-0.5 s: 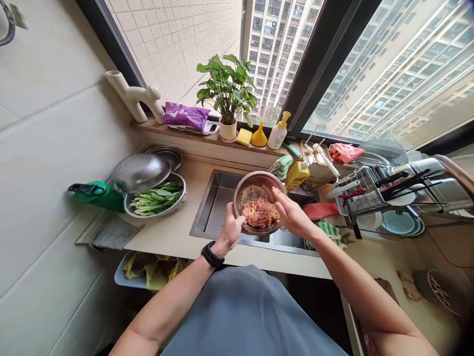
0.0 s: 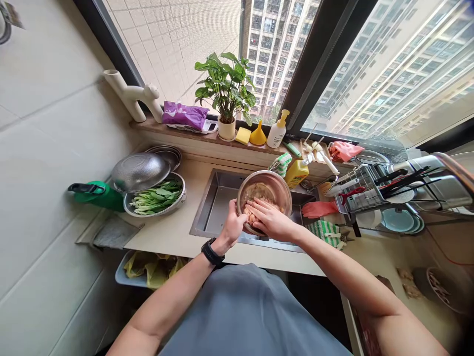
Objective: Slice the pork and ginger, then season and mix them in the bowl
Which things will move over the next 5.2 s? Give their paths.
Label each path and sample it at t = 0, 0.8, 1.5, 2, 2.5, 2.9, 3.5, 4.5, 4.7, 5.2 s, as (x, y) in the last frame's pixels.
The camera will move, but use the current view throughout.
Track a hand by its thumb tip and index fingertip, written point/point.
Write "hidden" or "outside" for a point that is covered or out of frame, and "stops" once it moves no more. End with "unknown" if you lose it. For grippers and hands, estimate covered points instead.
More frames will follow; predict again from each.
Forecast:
stainless steel mixing bowl: (264, 203) (261, 203) (263, 204) (261, 203) (261, 203) (261, 206) (261, 209) (260, 209) (262, 211) (263, 212)
left hand: (247, 218)/(243, 205) (249, 216)/(242, 204) (248, 217)/(243, 203) (244, 218)/(240, 203) (245, 221)/(240, 207) (246, 222)/(240, 209) (245, 225)/(239, 212) stops
right hand: (258, 220)/(249, 205) (262, 203)/(260, 203) (256, 221)/(244, 213) (264, 213)/(256, 199) (264, 205)/(262, 200) (261, 206)/(259, 197) (259, 210)/(251, 204) (268, 227)/(259, 229) (269, 231)/(258, 238) (284, 234)/(273, 243)

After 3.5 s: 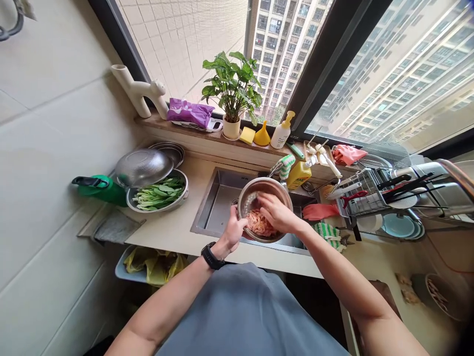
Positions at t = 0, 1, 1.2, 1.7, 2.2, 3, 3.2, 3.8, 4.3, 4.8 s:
stainless steel mixing bowl: (264, 210) (263, 210) (265, 211) (266, 213) (267, 212) (266, 208) (265, 207) (270, 210) (272, 213) (263, 220)
sliced pork and ginger mixture: (260, 222) (262, 220) (265, 218) (266, 221) (266, 220) (265, 216) (264, 213) (264, 218) (262, 218) (256, 228)
left hand: (248, 225)/(242, 211) (248, 224)/(241, 213) (249, 225)/(242, 214) (249, 227)/(243, 214) (250, 227)/(244, 215) (249, 225)/(244, 211) (249, 226)/(243, 213) (253, 228)/(248, 211) (252, 229)/(248, 212) (252, 234)/(243, 222)
right hand: (262, 211)/(255, 204) (271, 227)/(262, 229) (272, 232)/(261, 239) (287, 235)/(275, 243) (289, 234)/(283, 242) (292, 221)/(284, 219) (279, 222)/(282, 200) (268, 214)/(273, 200) (254, 225)/(257, 203) (252, 226)/(259, 218)

